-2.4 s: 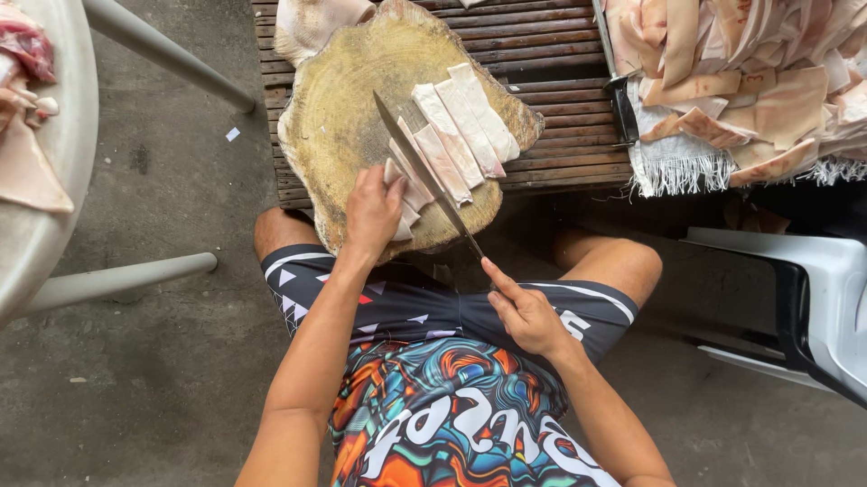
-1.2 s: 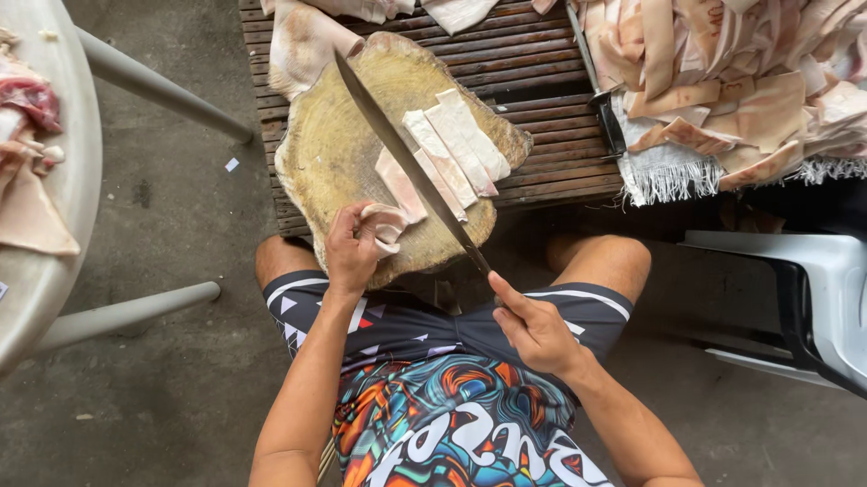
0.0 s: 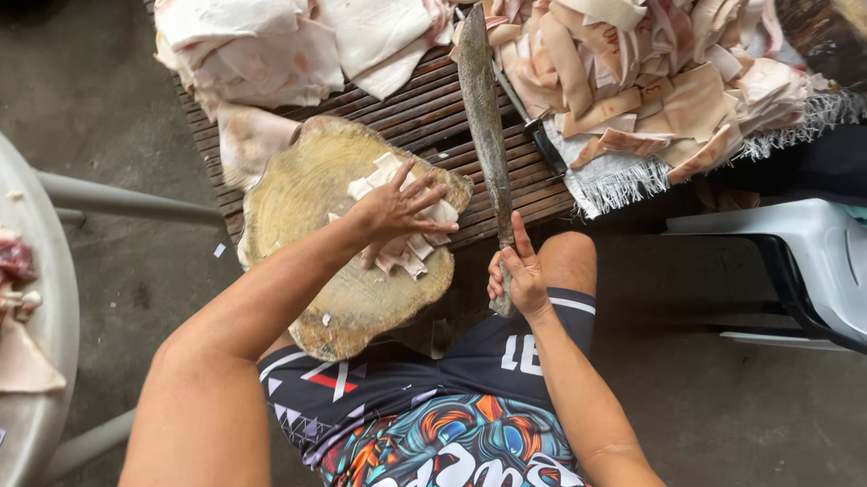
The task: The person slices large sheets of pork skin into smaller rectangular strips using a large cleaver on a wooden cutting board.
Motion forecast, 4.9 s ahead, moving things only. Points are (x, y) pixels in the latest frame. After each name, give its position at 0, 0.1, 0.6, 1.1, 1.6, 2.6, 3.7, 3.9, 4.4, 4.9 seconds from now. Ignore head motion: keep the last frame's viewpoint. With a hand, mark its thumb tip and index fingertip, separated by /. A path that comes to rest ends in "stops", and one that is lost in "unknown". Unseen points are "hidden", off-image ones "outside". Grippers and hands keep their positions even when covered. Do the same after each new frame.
long cleaver knife: (489, 156) (495, 154) (461, 156) (425, 188) (431, 180) (604, 30) (456, 66) (455, 58) (441, 30) (451, 26)
bunch of pork skin strips: (404, 219) (404, 220) (395, 223) (374, 219) (374, 207) (505, 6) hidden hidden hidden hidden
squarish white pork skin sheet: (379, 27) (379, 27) (379, 27) (379, 27) (379, 27) (379, 27) (375, 53) (385, 51) (394, 54) (380, 19)
left hand: (357, 274)/(456, 228) (363, 275)/(453, 228) (400, 249)/(432, 213) (369, 236)/(378, 215) (375, 218)/(377, 206) (526, 19)/(501, 11) (365, 75)/(344, 104) (374, 75)/(366, 105) (381, 70)/(363, 92) (395, 69)/(383, 71)
right hand: (507, 253)/(517, 215) (508, 253)/(519, 216) (500, 252)/(500, 215) (468, 249)/(461, 225) (480, 244)/(472, 220) (614, 127)/(628, 91) (492, 124)/(492, 100) (480, 113)/(484, 93) (445, 85)/(462, 68) (464, 86)/(476, 70)

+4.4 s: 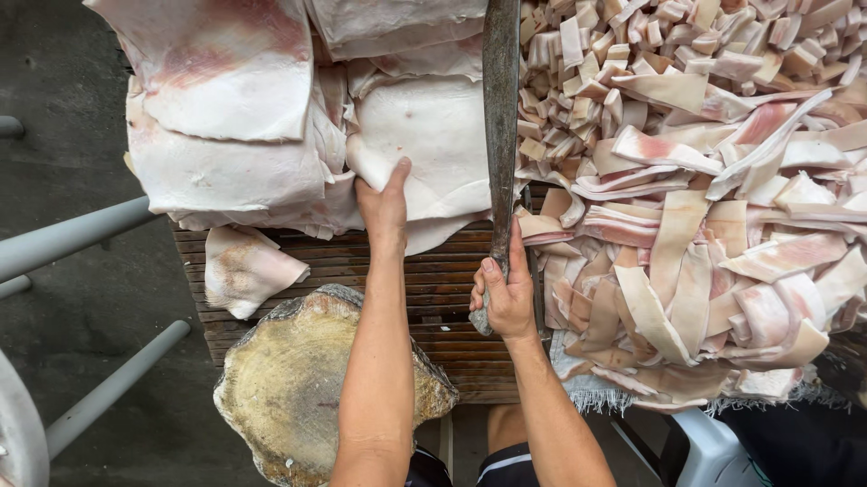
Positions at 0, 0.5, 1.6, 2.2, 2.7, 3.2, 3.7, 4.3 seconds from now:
long cleaver knife: (501, 149) (518, 157) (544, 210) (532, 231) (498, 257) (568, 250) (558, 227) (560, 225)
squarish white pork skin sheet: (427, 146) (416, 127) (497, 329) (497, 329) (497, 329) (497, 329) (497, 329) hidden
irregular pointed pork skin sheet: hidden hidden (458, 141) (478, 297) stops
rectangular pinkish pork skin sheet: hidden hidden (427, 82) (427, 82) (433, 106) (420, 103) (422, 94) (410, 262)
left hand: (404, 163)/(374, 162) (425, 193)/(407, 167) (436, 151)/(399, 123) (434, 318)/(413, 316) (412, 110)/(362, 114) (414, 98)/(419, 104) (425, 87)/(420, 90) (422, 319)/(432, 296)
right hand: (485, 264)/(514, 219) (508, 288)/(530, 241) (533, 343)/(556, 295) (536, 365)/(555, 314) (519, 362)/(532, 318) (555, 361)/(581, 319) (547, 362)/(572, 317) (546, 368)/(570, 320)

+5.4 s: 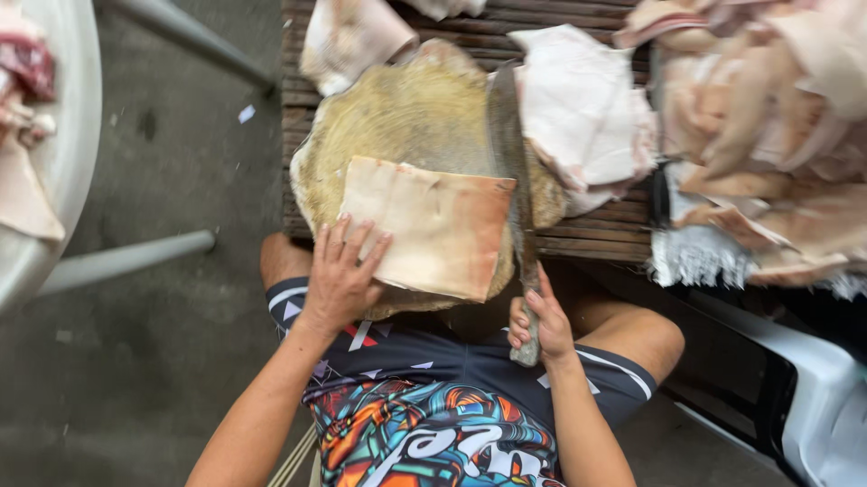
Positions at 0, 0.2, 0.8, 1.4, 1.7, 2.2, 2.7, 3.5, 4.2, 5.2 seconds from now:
long cleaver knife: (516, 196) (505, 211) (533, 216) (506, 176) (514, 215) (458, 216) (495, 217) (441, 225) (458, 219) (440, 229)
rectangular pinkish pork skin sheet: (427, 227) (415, 249) (443, 244) (446, 292) (424, 249) (417, 234) stops
left hand: (374, 275)/(387, 235) (370, 270)/(389, 254) (398, 282)/(416, 240) (413, 258)/(442, 234) (376, 242)/(376, 226) (355, 236)/(351, 214) (355, 235)/(351, 212) (365, 235)/(361, 211) stops
right hand: (532, 294)/(533, 258) (523, 300)/(518, 266) (531, 287)/(533, 255) (518, 286)/(526, 252) (515, 295)/(529, 254) (481, 323)/(486, 288) (512, 362)/(529, 350) (470, 327)/(473, 291) (482, 335)/(488, 296) (470, 371)/(480, 357)

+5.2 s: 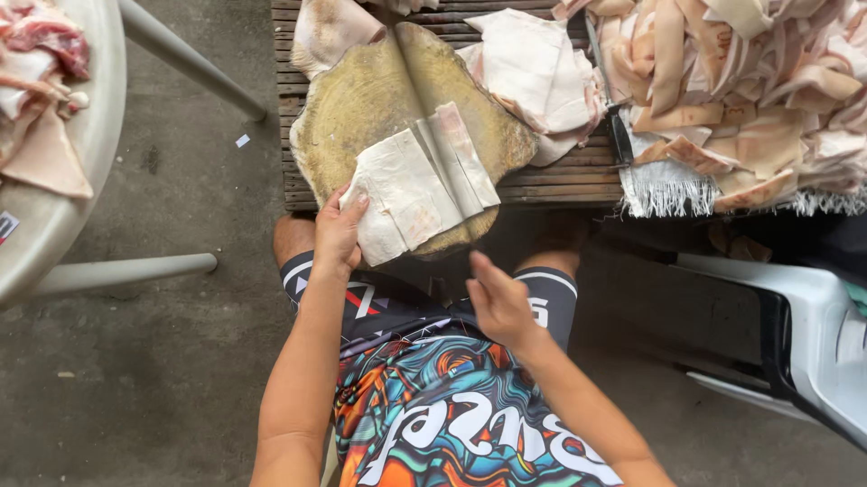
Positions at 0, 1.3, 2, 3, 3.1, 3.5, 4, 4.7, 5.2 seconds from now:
long cleaver knife: (433, 142) (435, 178) (403, 170) (492, 140) (423, 140) (442, 162) (426, 142) (431, 186) (384, 179)
rectangular pinkish pork skin sheet: (417, 183) (380, 185) (356, 175) (391, 173) (387, 174) (376, 176) (399, 177) stops
left hand: (365, 195)/(360, 179) (356, 201)/(351, 189) (348, 210)/(344, 194) (368, 204)/(369, 201) (368, 202)/(368, 199) (366, 194)/(362, 181) (372, 191)/(374, 199) (373, 192)/(375, 196) (359, 206)/(361, 208)
right hand: (472, 285)/(479, 256) (473, 282)/(474, 238) (459, 266)/(458, 230) (502, 306)/(524, 275) (468, 285)/(470, 255) (473, 261)/(474, 226) (473, 275)/(475, 232) (469, 263)/(468, 223) (441, 283)/(434, 247)

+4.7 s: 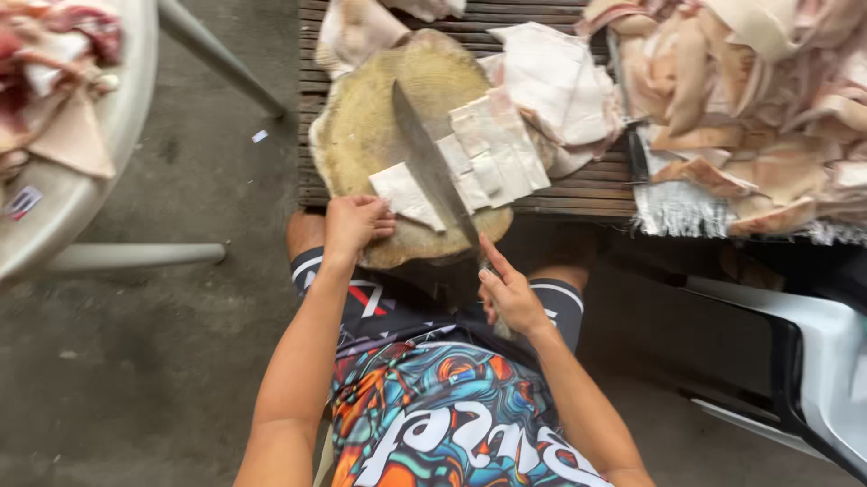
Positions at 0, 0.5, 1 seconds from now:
long cleaver knife: (444, 189) (399, 179) (534, 133)
left hand: (385, 193)/(387, 197) (370, 206)/(372, 208) (443, 171)/(441, 146)
right hand: (478, 268)/(479, 228) (450, 286)/(446, 249) (532, 264)/(551, 223)

